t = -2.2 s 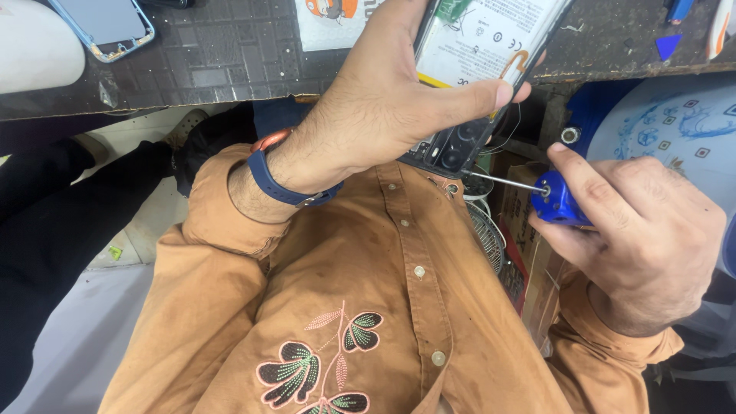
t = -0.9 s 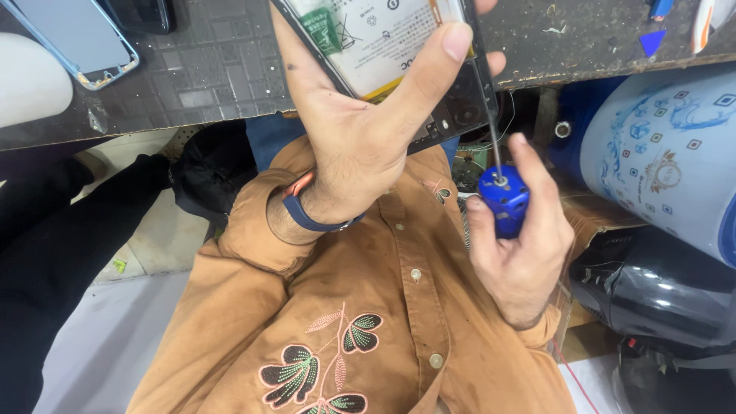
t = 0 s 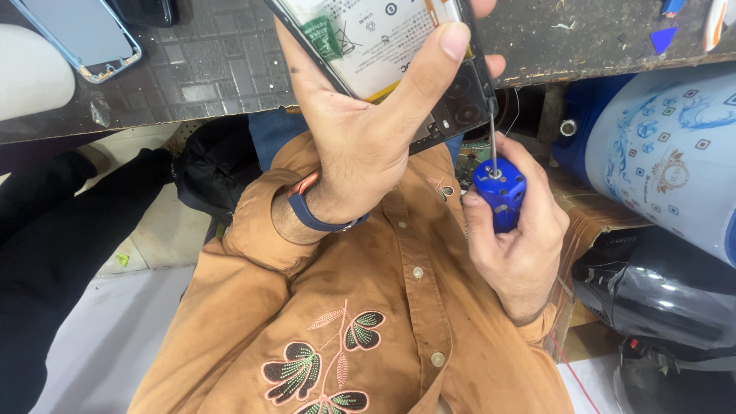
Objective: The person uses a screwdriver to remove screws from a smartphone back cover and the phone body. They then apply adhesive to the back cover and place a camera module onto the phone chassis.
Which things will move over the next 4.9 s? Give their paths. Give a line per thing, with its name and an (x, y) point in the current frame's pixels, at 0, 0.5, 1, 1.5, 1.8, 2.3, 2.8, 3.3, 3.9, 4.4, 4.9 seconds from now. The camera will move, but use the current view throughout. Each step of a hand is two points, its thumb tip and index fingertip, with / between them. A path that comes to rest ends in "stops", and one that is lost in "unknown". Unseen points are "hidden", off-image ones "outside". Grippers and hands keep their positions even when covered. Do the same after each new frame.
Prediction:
opened black smartphone: (377, 28) (376, 26) (380, 29) (385, 33) (381, 33) (369, 27) (425, 58) (440, 70) (440, 73) (431, 75) (441, 75)
blue electric screwdriver: (501, 192) (500, 193) (486, 198) (478, 206) (475, 205) (473, 207) (518, 210) (519, 194) (508, 196) (549, 198) (552, 180)
black camera lens cover: (463, 98) (462, 96) (464, 94) (469, 92) (470, 86) (436, 92) (474, 140) (494, 143) hidden hidden (504, 163)
left hand: (447, 34)/outside (443, 34)/outside (441, 32)/(392, 4) (440, 29)/(402, 7) (431, 25)/(412, 12) (420, 17)/(400, 8) (473, 76)/(445, 28) (483, 102)/(446, 38) (485, 126)/(444, 38) (488, 129)/(440, 35) (496, 136)/(463, 32)
right hand: (472, 187)/(504, 140) (472, 190)/(497, 142) (461, 194)/(489, 148) (455, 204)/(474, 166) (448, 204)/(474, 165) (445, 205)/(473, 173) (471, 162)/(522, 166) (474, 162)/(524, 166) (474, 167)/(522, 174) (491, 168)/(544, 169) (501, 164)/(545, 154)

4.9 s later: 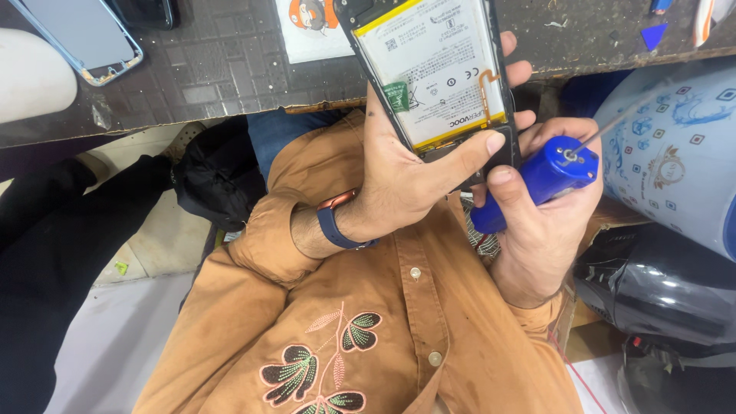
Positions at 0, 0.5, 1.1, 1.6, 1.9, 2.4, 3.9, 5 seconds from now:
opened black smartphone: (432, 76) (433, 77) (436, 75) (432, 81) (431, 85) (447, 78) (455, 73) (457, 111)
blue electric screwdriver: (545, 177) (547, 178) (545, 176) (544, 179) (544, 179) (545, 182) (623, 46) (609, 132)
black camera lens cover: (497, 161) (497, 160) (498, 157) (498, 163) (499, 163) hidden (562, 35) (554, 33)
left hand: (489, 134)/(452, 33) (488, 134)/(456, 31) (493, 130)/(462, 32) (488, 136)/(465, 37) (491, 139)/(470, 38) (488, 137)/(487, 34) (468, 114)/(476, 50) (478, 145)/(489, 104)
right hand: (493, 162)/(539, 152) (493, 166)/(540, 153) (499, 161)/(544, 146) (493, 168)/(537, 153) (498, 168)/(541, 152) (485, 173)/(538, 156) (580, 12)/(616, 10) (613, 142)/(629, 105)

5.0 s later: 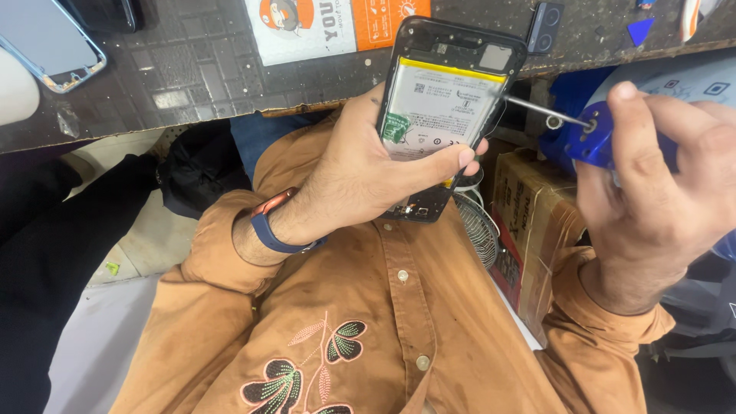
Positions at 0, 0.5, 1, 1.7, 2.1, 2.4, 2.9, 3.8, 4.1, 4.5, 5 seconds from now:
blue electric screwdriver: (600, 138) (597, 138) (594, 140) (584, 146) (581, 146) (583, 140) (576, 138) (577, 144) stops
left hand: (462, 155)/(474, 110) (458, 152)/(464, 106) (455, 153)/(461, 106) (452, 156)/(458, 112) (455, 158)/(463, 114) (458, 168)/(469, 118) (456, 164)/(462, 116) stops
right hand: (604, 147)/(621, 112) (602, 148)/(610, 118) (609, 152)/(604, 122) (592, 160)/(591, 129) (587, 157)/(586, 131) (588, 154)/(588, 125) (591, 158)/(591, 125) (588, 163)/(589, 128) stops

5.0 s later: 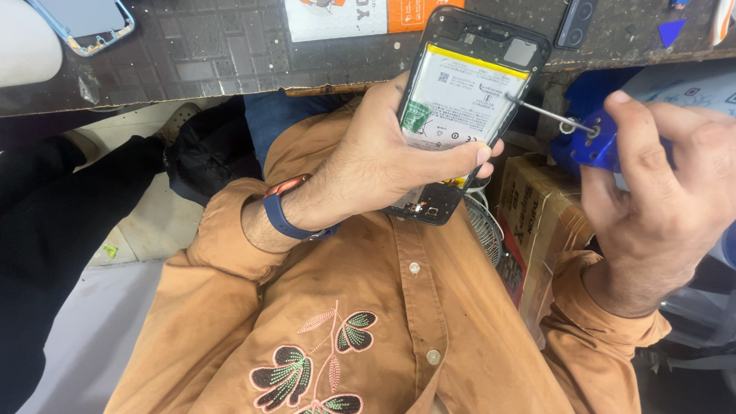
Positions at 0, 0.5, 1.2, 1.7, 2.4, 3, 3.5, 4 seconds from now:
right hand: (609, 160)/(618, 125) (607, 162)/(619, 126) (599, 165)/(606, 132) (606, 164)/(622, 122) (606, 162)/(621, 121) (605, 167)/(617, 126) (606, 168)/(618, 123) (589, 153)/(600, 115)

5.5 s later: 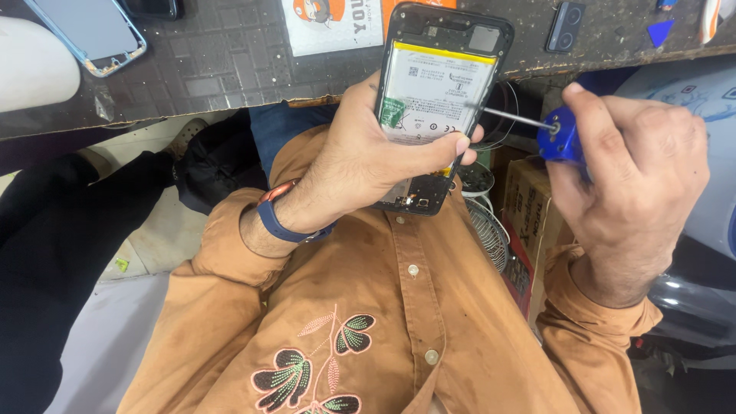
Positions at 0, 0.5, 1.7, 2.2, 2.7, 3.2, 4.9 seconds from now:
opened black smartphone: (435, 108) (397, 76) outside outside outside stops
blue electric screwdriver: (565, 138) (643, 111) hidden hidden hidden hidden hidden
left hand: (457, 141)/(465, 93) (424, 102)/(427, 43) (406, 46)/outside (399, 42)/outside (387, 46)/outside (386, 48)/outside (391, 43)/outside
right hand: (575, 154)/(580, 110) (617, 134)/(657, 81) (624, 379)/(641, 389) (526, 366)/(534, 370) (515, 367)/(524, 370) (512, 361)/(521, 366) unknown

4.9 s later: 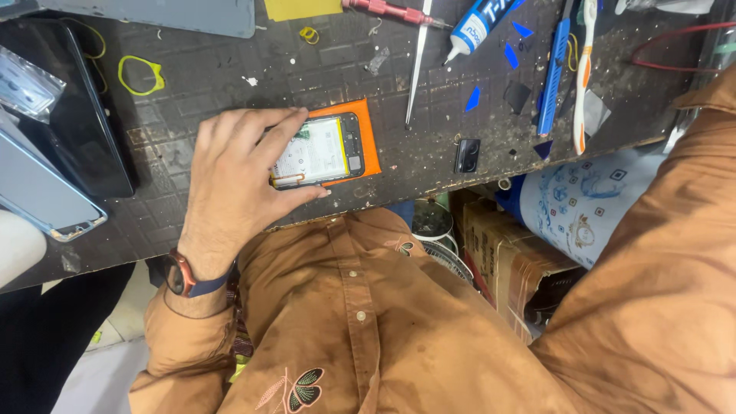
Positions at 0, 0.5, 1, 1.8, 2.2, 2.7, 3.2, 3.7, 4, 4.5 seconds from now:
black camera lens cover: (467, 155) (467, 155) (467, 155) (485, 164) (454, 213) (431, 365) (307, 285) (284, 216) (278, 207) (258, 175)
left hand: (317, 195)/(302, 113) (321, 194)/(305, 113) (327, 195)/(308, 119) (310, 220)/(275, 163) (332, 277)/(321, 259) (313, 275)/(306, 257) (261, 319)/(272, 256) (265, 233)/(269, 222) (263, 223)/(265, 217) (238, 174)/(241, 172)

